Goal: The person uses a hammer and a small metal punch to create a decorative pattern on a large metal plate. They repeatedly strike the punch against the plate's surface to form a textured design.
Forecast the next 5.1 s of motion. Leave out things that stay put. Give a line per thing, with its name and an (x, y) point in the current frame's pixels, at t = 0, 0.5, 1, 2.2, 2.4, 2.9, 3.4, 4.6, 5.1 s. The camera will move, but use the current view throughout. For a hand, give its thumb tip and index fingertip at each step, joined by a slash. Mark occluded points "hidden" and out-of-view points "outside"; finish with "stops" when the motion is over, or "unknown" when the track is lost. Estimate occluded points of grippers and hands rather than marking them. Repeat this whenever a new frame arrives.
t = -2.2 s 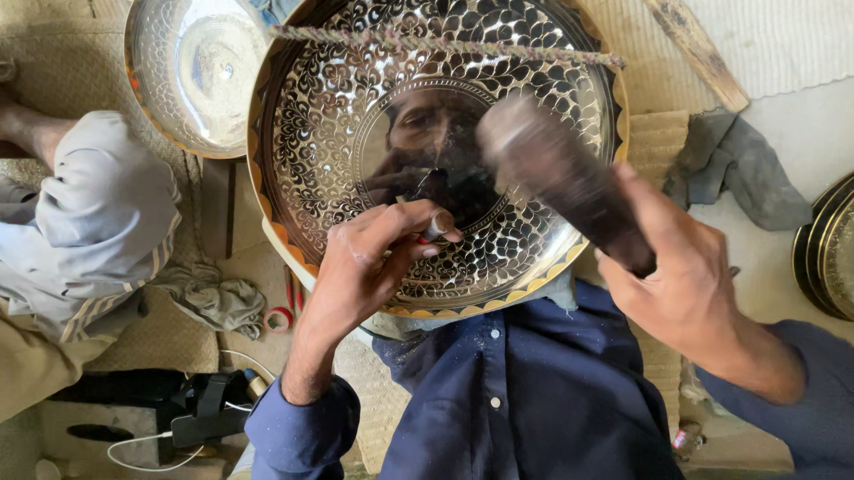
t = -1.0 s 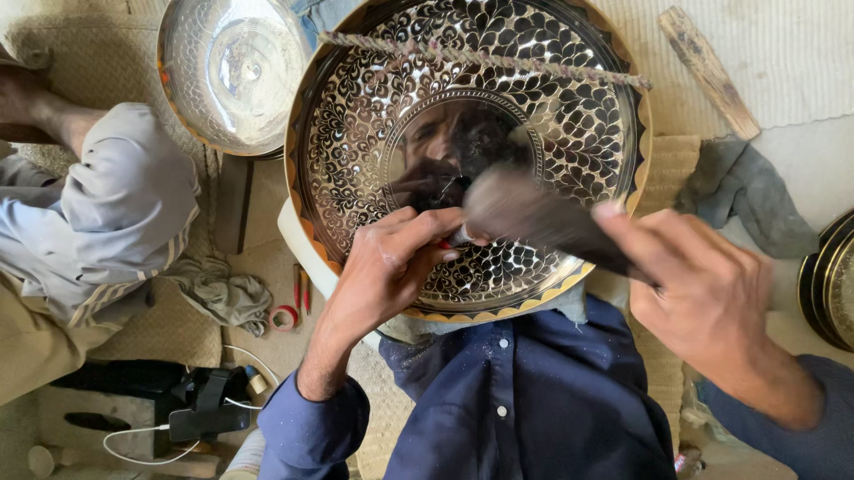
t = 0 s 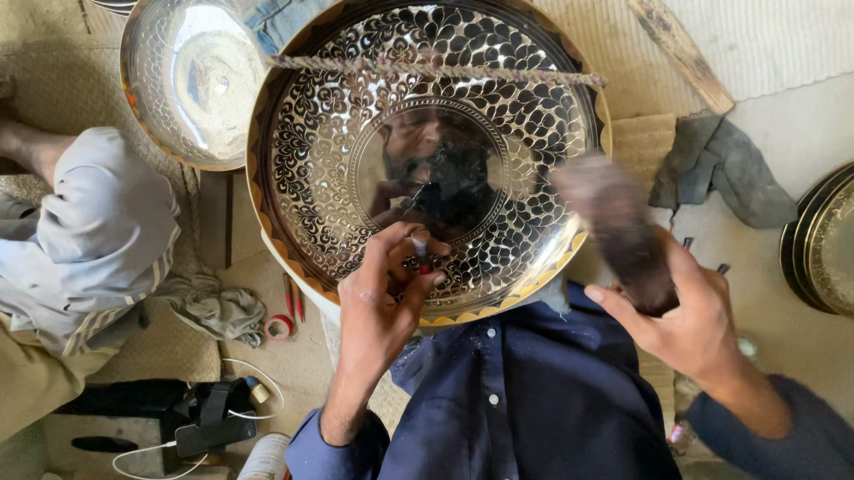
dark wooden mallet stick: (619, 237) (547, 222) (545, 219) (546, 199) (543, 206) (549, 202) (564, 231) (561, 223) (554, 221)
left hand: (432, 276)/(413, 229) (433, 272)/(422, 226) (435, 272)/(423, 227) (429, 272)/(425, 223) (429, 270)/(423, 224) (428, 268)/(415, 225) (431, 267)/(422, 223) (428, 268)/(428, 221) (427, 266)/(424, 227)
right hand: (603, 291)/(638, 234) (611, 256)/(588, 182) (622, 252)/(560, 194) (626, 247)/(560, 186) (627, 248)/(562, 185) (611, 235)/(577, 175) (614, 245)/(570, 185) (620, 243)/(555, 190) (613, 235)/(555, 187)

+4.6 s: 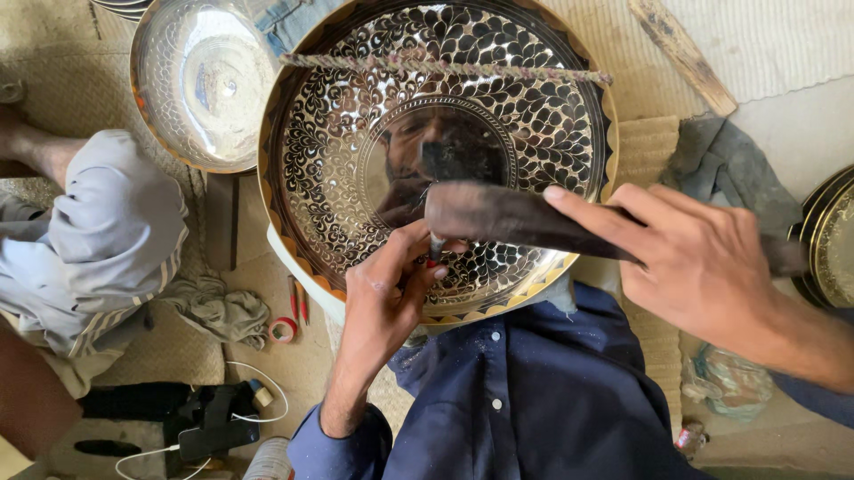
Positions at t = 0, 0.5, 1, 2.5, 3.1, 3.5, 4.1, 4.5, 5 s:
dark wooden mallet stick: (567, 224) (561, 222) (613, 154) (567, 225) (550, 213) (627, 157) (576, 211) (669, 216) (755, 184)
small metal punch with red band: (435, 249) (429, 249) (430, 248) (432, 251) (432, 246) (440, 247) (406, 240) (463, 247) (460, 252)
left hand: (437, 269)/(437, 222) (435, 267)/(432, 228) (440, 272)/(429, 225) (437, 272)/(430, 222) (438, 269)/(428, 229) (440, 273)/(442, 228) (433, 256)/(403, 218) (464, 267)/(462, 235) (467, 270)/(461, 242)
right hand: (627, 243)/(561, 191) (619, 235)/(562, 188) (613, 240)/(643, 143) (629, 251)/(570, 186) (635, 239)/(571, 188) (622, 246)/(657, 147) (621, 245)/(630, 187) (593, 256)/(620, 240) (629, 252)/(678, 216)

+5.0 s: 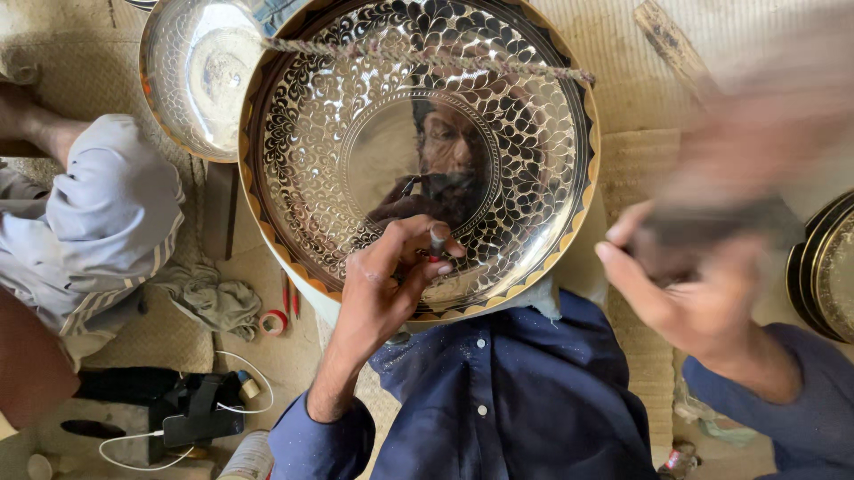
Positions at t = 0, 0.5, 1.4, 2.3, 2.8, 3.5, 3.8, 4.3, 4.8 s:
dark wooden mallet stick: (734, 187) (547, 231) (546, 203) (544, 204) (537, 211) (546, 217) (550, 175) (548, 217) (544, 201)
small metal punch with red band: (436, 244) (435, 256) (442, 243) (428, 236) (430, 239) (433, 245) (436, 236) (435, 242) (403, 232)
left hand: (443, 263)/(436, 234) (444, 264)/(439, 234) (441, 261)/(444, 227) (436, 255)/(431, 224) (438, 253)/(432, 221) (443, 253)/(439, 230) (441, 250)/(441, 224) (445, 253)/(446, 227) (422, 242)/(405, 217)
right hand: (608, 254)/(652, 216) (612, 250)/(569, 201) (607, 241)/(580, 176) (606, 231)/(592, 178) (599, 238)/(584, 181) (605, 229)/(570, 180) (605, 227)/(571, 177) (609, 226)/(576, 180) (597, 242)/(584, 181)

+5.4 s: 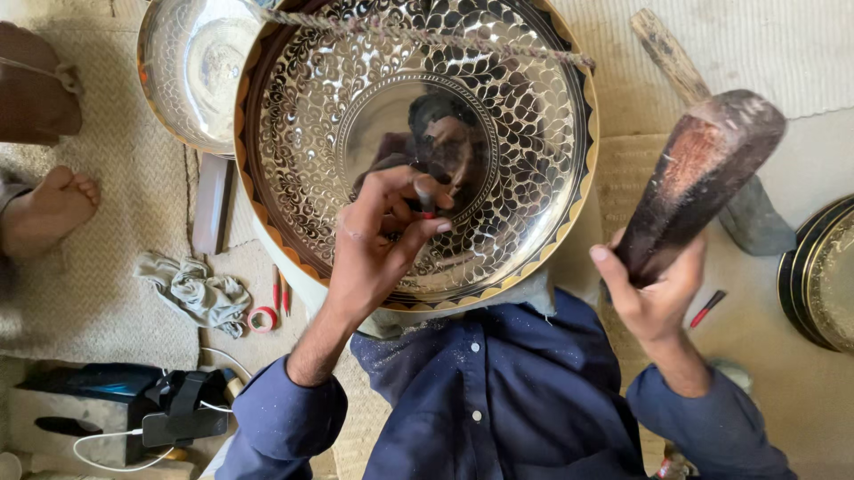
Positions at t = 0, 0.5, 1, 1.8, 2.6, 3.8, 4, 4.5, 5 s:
dark wooden mallet stick: (694, 184) (781, 216) (568, 164) (547, 161) (542, 157) (544, 186) (539, 183) (568, 151) (547, 200)
small metal punch with red band: (424, 200) (444, 209) (446, 206) (446, 209) (436, 205) (446, 218) stops
left hand: (440, 218)/(423, 180) (446, 224)/(448, 192) (445, 222)/(448, 189) (441, 225)/(446, 192) (441, 222)/(442, 192) (437, 236)/(453, 204) (436, 232)/(451, 199) (432, 234)/(449, 201) (441, 234)/(452, 208)
right hand: (601, 251)/(652, 221) (655, 239)/(784, 185) (606, 222)/(603, 152) (603, 210)/(585, 138) (611, 206)/(598, 130) (603, 230)/(590, 158) (603, 225)/(585, 154) (611, 211)/(576, 150) (615, 211)/(586, 154)

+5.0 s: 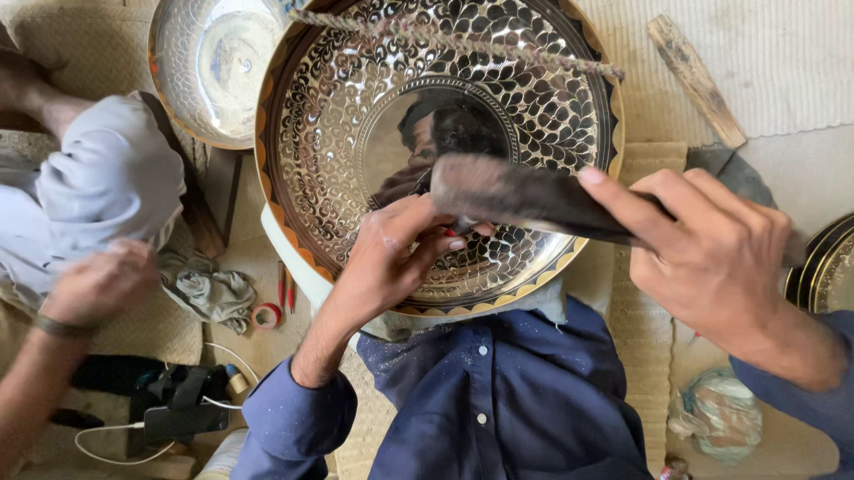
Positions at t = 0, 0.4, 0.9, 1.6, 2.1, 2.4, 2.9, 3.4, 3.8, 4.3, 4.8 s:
dark wooden mallet stick: (567, 207) (556, 202) (730, 166) (562, 215) (564, 181) (559, 215) (560, 188) (606, 227) (651, 223) (758, 299) (598, 242)
small metal punch with red band: (460, 225) (444, 222) (447, 227) (444, 236) (454, 228) (444, 240) (443, 221) (416, 219) (452, 250) (480, 264) (480, 253)
left hand: (459, 237)/(473, 212) (451, 233)/(451, 194) (444, 241)/(450, 210) (449, 244)/(462, 221) (451, 247)/(461, 214) (450, 249)/(459, 224) (447, 239)/(453, 211) (431, 241)/(417, 204) (453, 276)/(458, 231) (472, 290)/(496, 243) (461, 276)/(490, 232)
right hand: (634, 219)/(612, 163) (635, 208)/(597, 176) (637, 220)/(641, 166) (617, 226)/(586, 169) (612, 223)/(607, 166) (643, 217)/(578, 182) (621, 225)/(610, 164) (621, 248)/(668, 208) (601, 278)/(645, 247) (623, 293)/(643, 279) (617, 297)/(640, 224)

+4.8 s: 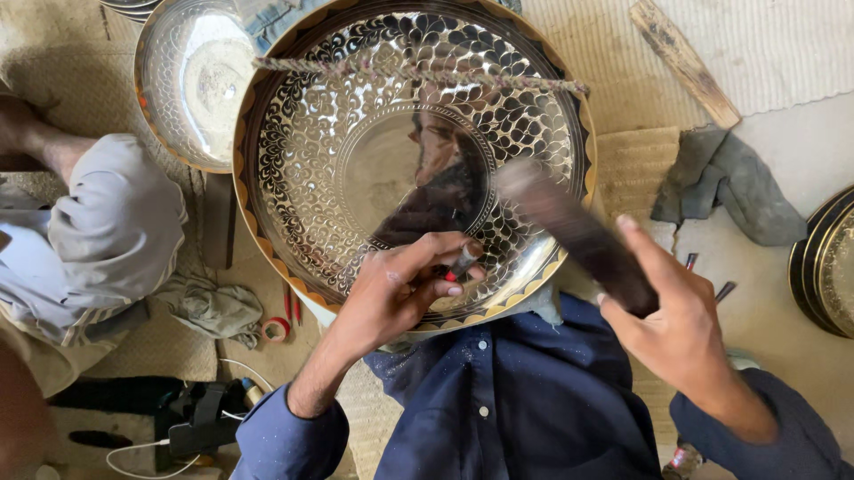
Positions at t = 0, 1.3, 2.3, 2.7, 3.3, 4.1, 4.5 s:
dark wooden mallet stick: (580, 240) (600, 222) (603, 158) (544, 201) (546, 216) (553, 226) (583, 191)
small metal punch with red band: (462, 263) (462, 261) (441, 253) (440, 254) (444, 256) (449, 257) (408, 249)
left hand: (446, 286)/(468, 241) (445, 282)/(465, 235) (449, 272)/(441, 234) (450, 273)/(439, 239) (450, 274)/(444, 237) (450, 275)/(446, 234) (437, 265)/(401, 230)
right hand: (603, 293)/(619, 220) (617, 284)/(616, 212) (607, 254)/(617, 174) (618, 252)/(574, 181) (621, 256)/(581, 186) (636, 260)/(577, 195) (605, 250)/(625, 170)

